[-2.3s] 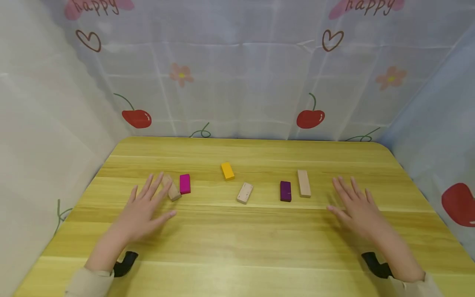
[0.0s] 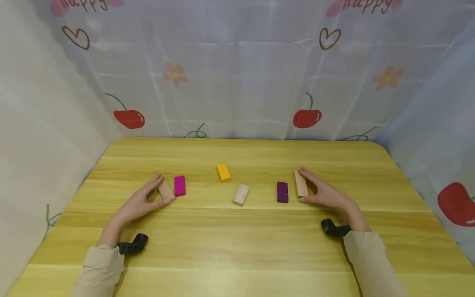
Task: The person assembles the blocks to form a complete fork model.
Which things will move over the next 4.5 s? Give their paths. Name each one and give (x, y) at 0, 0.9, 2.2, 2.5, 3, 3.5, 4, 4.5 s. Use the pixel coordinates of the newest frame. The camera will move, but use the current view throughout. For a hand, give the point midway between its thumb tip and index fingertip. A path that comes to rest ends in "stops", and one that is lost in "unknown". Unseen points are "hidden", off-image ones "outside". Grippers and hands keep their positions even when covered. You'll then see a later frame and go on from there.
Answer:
long plain wooden block: (301, 183) (301, 184) (290, 180) (280, 183) (266, 198) (258, 205) (256, 209) (254, 210)
right hand: (301, 184) (301, 185) (289, 180) (280, 184) (266, 199) (259, 205) (256, 209) (254, 211)

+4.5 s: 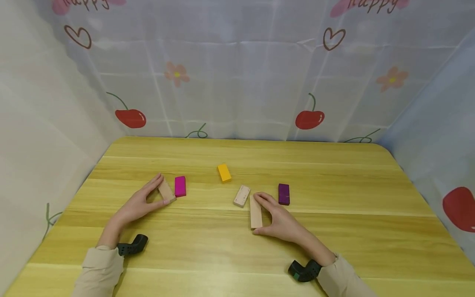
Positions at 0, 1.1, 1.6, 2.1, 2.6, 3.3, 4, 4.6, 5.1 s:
long plain wooden block: (166, 190) (166, 190) (166, 192) (164, 192) (163, 194) (161, 195) (206, 172) (265, 179) (272, 186)

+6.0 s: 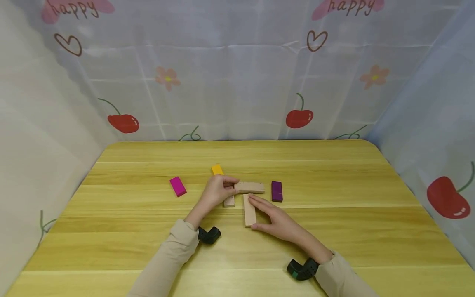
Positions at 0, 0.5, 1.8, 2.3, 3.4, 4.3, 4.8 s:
short plain wooden block: (229, 198) (227, 199) (225, 199) (225, 199) (224, 197) (232, 209) (244, 227)
left hand: (241, 186) (240, 186) (239, 188) (225, 193) (226, 195) (234, 208) (247, 226)

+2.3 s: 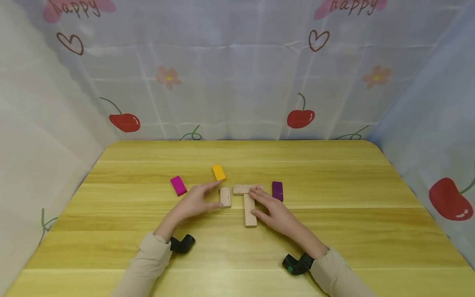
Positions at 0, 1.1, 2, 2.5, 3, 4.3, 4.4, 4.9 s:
short plain wooden block: (226, 197) (225, 197) (232, 209) (245, 227) (244, 237) (248, 238) stops
left hand: (225, 193) (227, 195) (234, 208) (248, 226) (247, 237) stops

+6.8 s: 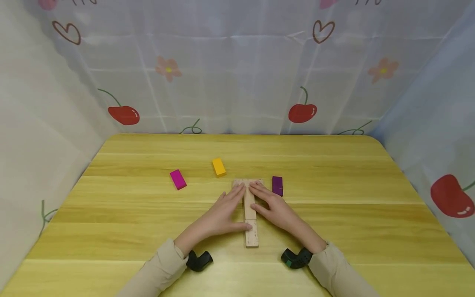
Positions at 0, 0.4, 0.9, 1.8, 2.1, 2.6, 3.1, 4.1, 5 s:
purple block: (278, 186) (278, 186) (278, 186) (277, 186) (275, 182) (266, 167) (263, 169) stops
right hand: (252, 196) (256, 191) (280, 185) (280, 186) (278, 181) (269, 166) (267, 168) (267, 171) (258, 201)

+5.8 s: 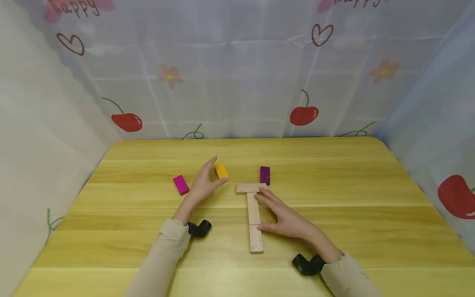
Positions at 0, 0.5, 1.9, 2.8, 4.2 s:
yellow block: (221, 171) (222, 171) (249, 171) stops
left hand: (225, 167) (222, 169) (252, 171) (252, 172) (183, 179)

